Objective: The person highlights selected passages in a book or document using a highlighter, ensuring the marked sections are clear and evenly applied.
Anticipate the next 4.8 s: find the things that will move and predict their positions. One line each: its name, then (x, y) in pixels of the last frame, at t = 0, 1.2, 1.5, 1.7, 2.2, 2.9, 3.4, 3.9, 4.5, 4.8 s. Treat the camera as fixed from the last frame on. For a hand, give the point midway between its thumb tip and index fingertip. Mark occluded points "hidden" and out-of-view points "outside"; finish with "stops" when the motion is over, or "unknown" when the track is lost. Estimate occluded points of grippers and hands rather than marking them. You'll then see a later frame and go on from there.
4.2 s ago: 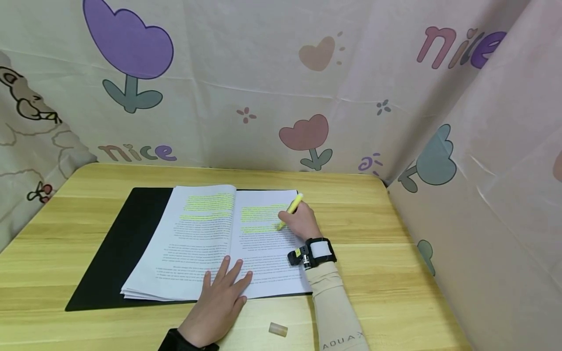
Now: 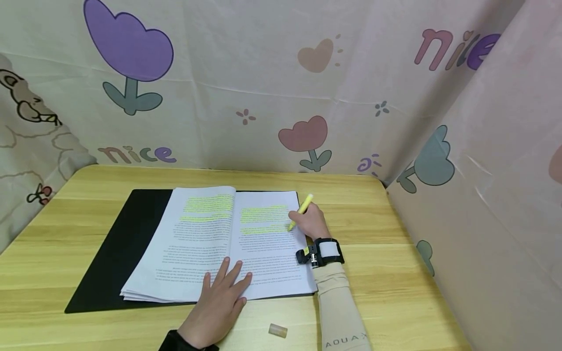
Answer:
yellow highlighter: (301, 211) (270, 214) (262, 219) (261, 219) (260, 220) (261, 220) (261, 219) stops
right hand: (290, 217) (260, 221) (249, 226) (247, 227) (247, 227) (249, 227) (250, 227) (252, 226) stops

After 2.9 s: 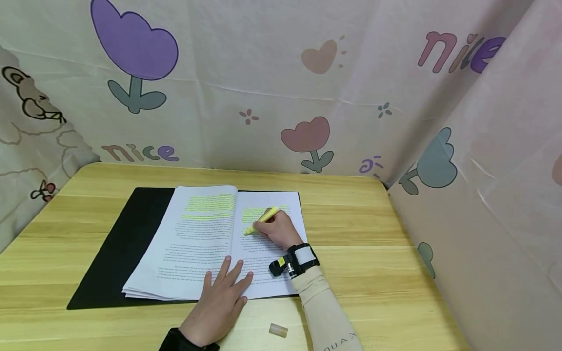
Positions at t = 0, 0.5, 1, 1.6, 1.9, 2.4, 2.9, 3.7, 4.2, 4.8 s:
yellow highlighter: (263, 219) (263, 219) (265, 219) (267, 218) (267, 218) (269, 217) (270, 217) (272, 217) stops
right hand: (250, 226) (252, 226) (254, 226) (256, 225) (257, 226) (259, 225) (260, 225) (262, 224) stops

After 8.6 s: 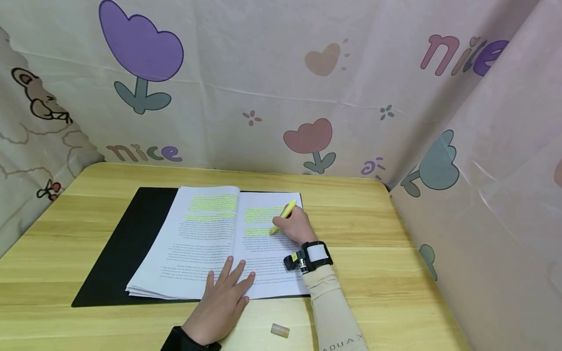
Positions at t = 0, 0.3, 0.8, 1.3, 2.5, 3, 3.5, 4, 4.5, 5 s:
yellow highlighter: (284, 215) (285, 215) (286, 215) (288, 215) (290, 214) (292, 213) (294, 213) stops
right hand: (273, 222) (274, 223) (276, 222) (278, 221) (280, 221) (281, 221) (283, 221) stops

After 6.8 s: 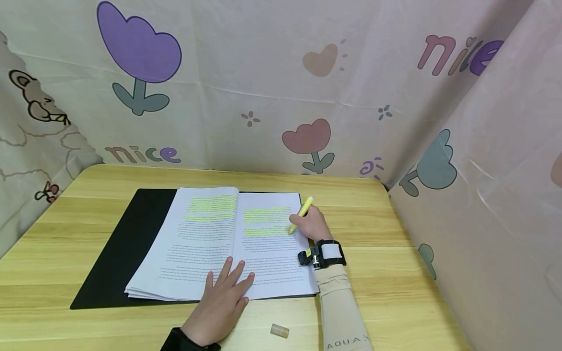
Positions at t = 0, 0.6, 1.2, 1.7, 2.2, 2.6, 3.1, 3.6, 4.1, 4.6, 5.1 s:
yellow highlighter: (301, 214) (304, 213) (307, 213) (267, 218) (261, 223) (261, 224) (261, 223) (262, 223) (264, 222) (266, 221) (269, 220)
right hand: (290, 220) (293, 220) (295, 218) (255, 224) (247, 230) (247, 232) (249, 231) (249, 230) (252, 230) (255, 229) (257, 229)

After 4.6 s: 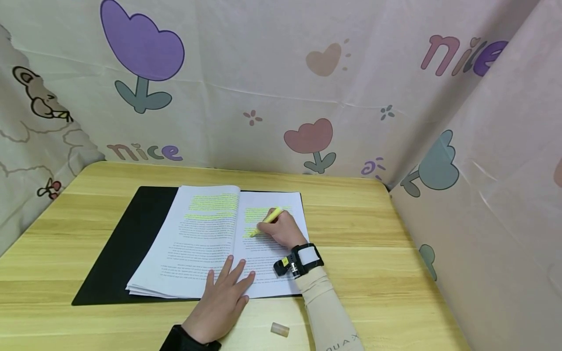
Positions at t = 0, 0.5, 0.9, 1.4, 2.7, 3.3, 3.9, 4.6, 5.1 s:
yellow highlighter: (267, 220) (270, 219) (271, 219) (274, 219) (279, 218) (282, 218) (283, 218) stops
right hand: (256, 228) (258, 228) (261, 227) (264, 227) (271, 226) (272, 225) (274, 226) stops

